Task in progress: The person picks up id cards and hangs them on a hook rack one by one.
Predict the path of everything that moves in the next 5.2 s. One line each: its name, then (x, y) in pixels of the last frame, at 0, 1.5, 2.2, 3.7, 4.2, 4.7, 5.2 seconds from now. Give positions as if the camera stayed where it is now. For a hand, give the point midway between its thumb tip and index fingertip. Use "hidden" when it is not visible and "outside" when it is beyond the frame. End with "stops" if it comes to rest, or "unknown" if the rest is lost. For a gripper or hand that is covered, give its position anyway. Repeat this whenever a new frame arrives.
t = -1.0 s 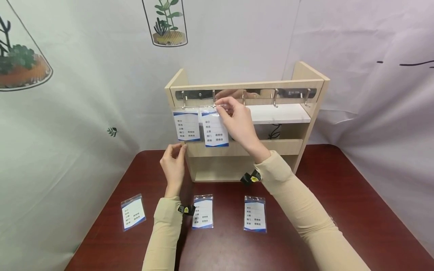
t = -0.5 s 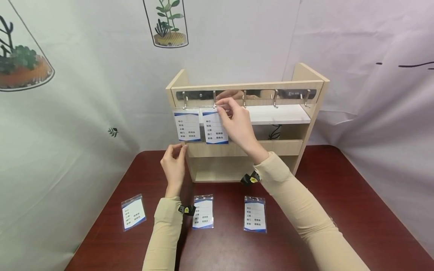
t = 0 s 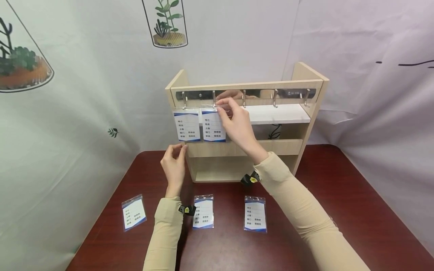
right hand: (214, 106) (229, 109) (251, 106) (272, 147) (273, 165) (273, 173) (266, 182)

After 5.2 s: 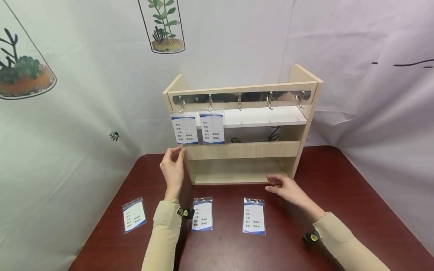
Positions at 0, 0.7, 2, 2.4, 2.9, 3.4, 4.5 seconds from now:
right hand: (265, 184) (262, 196) (259, 206) (259, 208) (259, 208) (260, 209) (261, 204)

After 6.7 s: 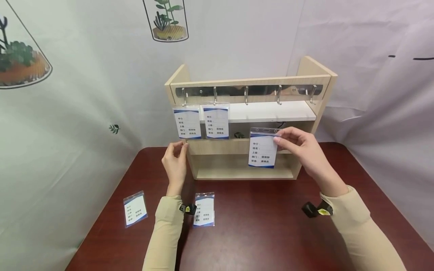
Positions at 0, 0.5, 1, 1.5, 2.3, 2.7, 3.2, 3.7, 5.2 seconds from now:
blue and white ID card: (263, 148) (254, 136) (251, 125) (248, 127) (247, 127) (247, 126) (246, 128) (246, 128) (247, 123)
right hand: (274, 139) (262, 121) (259, 108) (255, 109) (255, 109) (255, 110) (256, 112) (255, 112) (254, 115)

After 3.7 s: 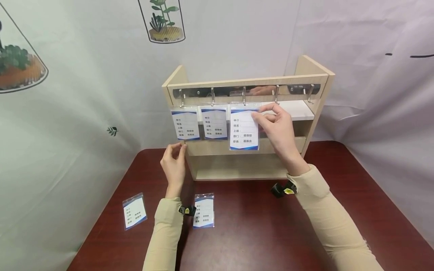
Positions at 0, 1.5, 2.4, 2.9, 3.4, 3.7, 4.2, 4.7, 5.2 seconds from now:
right hand: (253, 112) (253, 115) (254, 120) (260, 132) (260, 140) (256, 145) (247, 154) (238, 163) (232, 171)

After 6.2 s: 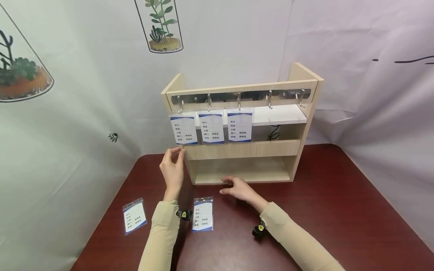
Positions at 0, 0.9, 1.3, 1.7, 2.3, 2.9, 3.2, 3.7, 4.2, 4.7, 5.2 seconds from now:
blue and white ID card: (203, 214) (203, 214) (203, 214) (203, 214) (202, 215) (208, 215) (211, 216) (218, 218) (223, 217) (226, 212) (232, 201)
right hand: (218, 188) (214, 193) (212, 195) (208, 198) (204, 202) (209, 205) (212, 206) (219, 207) (225, 206) (228, 200) (234, 188)

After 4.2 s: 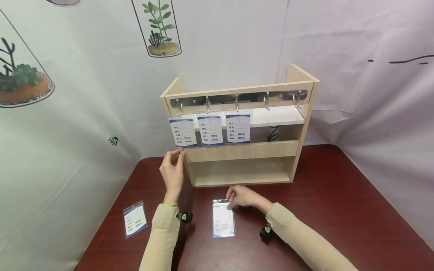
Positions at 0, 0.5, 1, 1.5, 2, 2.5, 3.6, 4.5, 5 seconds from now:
blue and white ID card: (223, 218) (226, 213) (232, 202) (237, 188) (243, 171) (245, 160) (258, 139) (267, 131) (266, 132)
right hand: (225, 207) (228, 201) (234, 189) (239, 174) (247, 157) (251, 144) (268, 121) (278, 108) (276, 109)

